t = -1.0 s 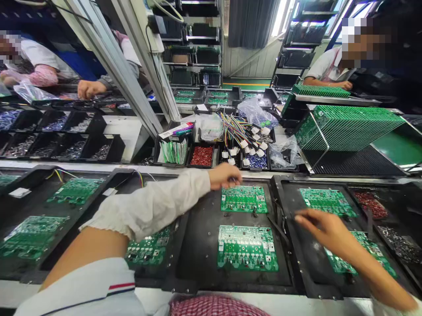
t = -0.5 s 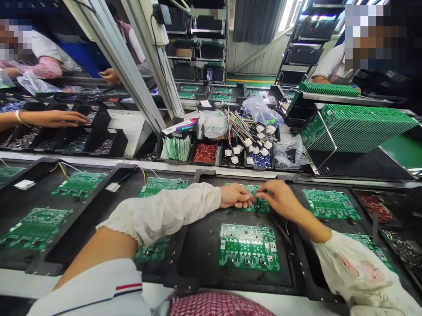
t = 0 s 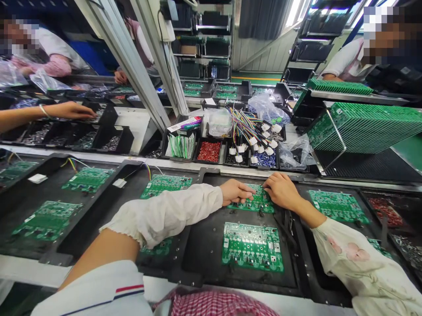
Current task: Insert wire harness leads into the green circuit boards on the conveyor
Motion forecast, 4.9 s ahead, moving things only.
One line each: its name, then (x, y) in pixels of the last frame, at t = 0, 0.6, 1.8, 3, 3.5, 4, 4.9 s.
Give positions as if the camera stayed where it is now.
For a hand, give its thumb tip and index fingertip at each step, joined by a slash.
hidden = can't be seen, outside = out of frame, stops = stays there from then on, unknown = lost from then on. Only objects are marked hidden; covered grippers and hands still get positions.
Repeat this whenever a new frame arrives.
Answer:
multicolored wire harness with white plug: hidden hidden hidden (218, 119) (238, 143) (217, 152) (220, 186)
left hand: (254, 196)/(256, 194) (248, 196)/(253, 197) (253, 223)/(255, 235) (219, 121)/(224, 119) (239, 150)/(239, 151) (220, 151)/(219, 141) (227, 189)/(224, 185)
right hand: (267, 188)/(265, 188) (259, 187)/(260, 188) (262, 231)/(264, 231) (268, 230)/(267, 232) (269, 230)/(271, 232) (264, 224)/(263, 220) (224, 195)/(232, 203)

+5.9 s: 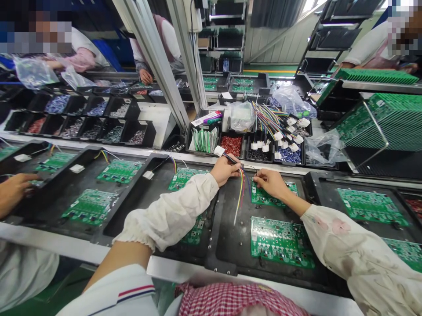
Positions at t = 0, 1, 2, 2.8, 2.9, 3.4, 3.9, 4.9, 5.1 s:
multicolored wire harness with white plug: (239, 169) (224, 165) (203, 164) (200, 167) (200, 166) (197, 166) (197, 164) (204, 165) (204, 165)
left hand: (244, 165)/(237, 163) (232, 161)/(227, 159) (222, 161)/(218, 158) (222, 161)/(220, 160) (222, 161)/(219, 160) (225, 162)/(223, 162) (224, 163)/(223, 163) stops
right hand: (254, 179)/(256, 181) (238, 181)/(243, 186) (231, 177)/(233, 178) (230, 178)/(233, 180) (230, 178)/(233, 180) (226, 180)/(228, 183) (229, 176)/(230, 179) (244, 174)/(247, 177) (244, 175)/(247, 177)

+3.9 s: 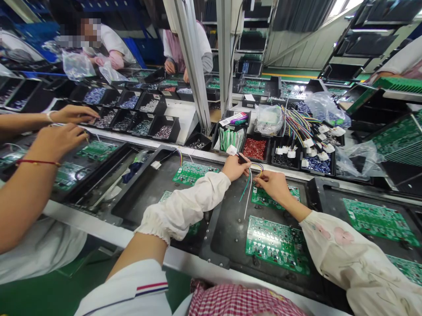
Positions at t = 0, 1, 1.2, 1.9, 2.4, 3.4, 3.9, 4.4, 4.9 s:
multicolored wire harness with white plug: (249, 163) (250, 164) (249, 165) (250, 164) (249, 165) (202, 161) stops
black tray with two green circuit boards: (264, 223) (264, 223) (264, 223) (264, 223) (264, 223) (248, 218) (210, 206) (201, 200) (201, 200)
black tray with two green circuit boards: (386, 253) (386, 253) (386, 253) (386, 253) (386, 253) (374, 251) (326, 238) (299, 228) (296, 227)
handful of small blue components: hidden hidden hidden hidden hidden (322, 165) (318, 142) (293, 205) (279, 216)
left hand: (251, 165)/(250, 164) (251, 165)/(250, 166) (251, 165)/(250, 167) (251, 165)/(251, 165) (251, 167)/(252, 168) (331, 169)/(329, 169) (322, 135)/(325, 140) (313, 211)/(310, 212) (290, 215)/(295, 216)
right hand: (254, 178)/(255, 181) (269, 178)/(271, 181) (269, 179)/(271, 181) (254, 187)/(255, 191) (254, 179)/(254, 181) (312, 270)/(313, 274) (266, 255)/(271, 260) (276, 285)/(257, 254) (301, 207)/(301, 210)

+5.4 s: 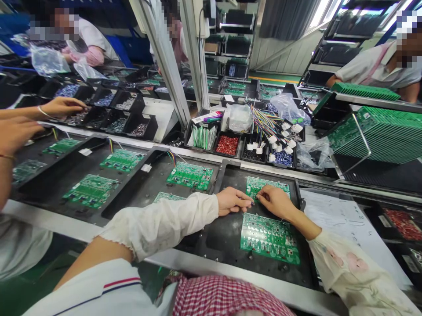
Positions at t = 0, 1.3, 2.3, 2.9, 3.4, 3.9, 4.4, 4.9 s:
handful of small blue components: (240, 204) (258, 209) (240, 224) (234, 235) (237, 238) (246, 242) (248, 241) hidden
left hand: (255, 204)/(252, 203) (268, 200)/(267, 205) (261, 217)/(253, 224) (249, 226)/(246, 232) (255, 248)/(253, 240) (260, 240)/(260, 247) (270, 240)/(258, 242) (271, 236)/(260, 244)
right hand: (259, 196)/(259, 198) (272, 199)/(273, 204) (268, 216)/(266, 214) (259, 248)/(255, 249) (259, 247)/(254, 247) (271, 247)/(268, 248) (276, 252)/(270, 253) (273, 254)/(263, 246)

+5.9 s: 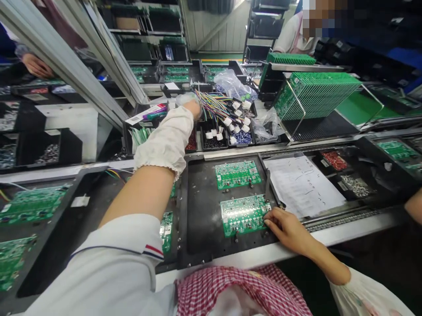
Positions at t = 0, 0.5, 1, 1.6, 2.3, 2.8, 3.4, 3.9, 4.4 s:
left hand: (201, 109)/(200, 112) (194, 96)/(197, 101) (227, 134)/(227, 134) (243, 190)/(248, 197) (253, 202)/(248, 204) (246, 200)/(247, 206) (248, 202)/(244, 202) (238, 180)/(242, 181) (238, 168)/(237, 172)
right hand: (267, 220)/(266, 224) (267, 223)/(264, 225) (273, 200)/(274, 202) (259, 199)/(257, 198) (262, 199)/(259, 199) (257, 201)/(256, 201) (260, 199)/(258, 200) (248, 169)/(248, 172) (249, 163)/(250, 163)

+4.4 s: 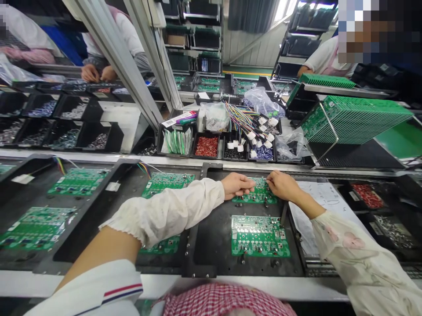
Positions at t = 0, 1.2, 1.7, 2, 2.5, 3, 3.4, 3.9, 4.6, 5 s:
multicolored wire harness with white plug: hidden hidden (245, 123) (241, 123) (230, 126) (200, 118) (212, 174) (216, 171) stops
multicolored wire harness with white plug: hidden hidden hidden hidden (228, 158) (214, 175) (239, 142) stops
left hand: (257, 184)/(255, 188) (233, 118)/(239, 112) (251, 133)/(254, 130) (246, 130)/(245, 131) (233, 128)/(237, 130) (195, 110)/(187, 95) (215, 175)/(212, 169) (219, 170)/(215, 166) stops
right hand: (268, 180)/(268, 180) (266, 180)/(265, 181) (264, 179)/(265, 182) (264, 180)/(266, 182) (264, 181)/(266, 183) (219, 183)/(215, 183) (243, 148)/(236, 146) (237, 183)/(238, 186) (233, 180)/(234, 182) (233, 179)/(235, 181)

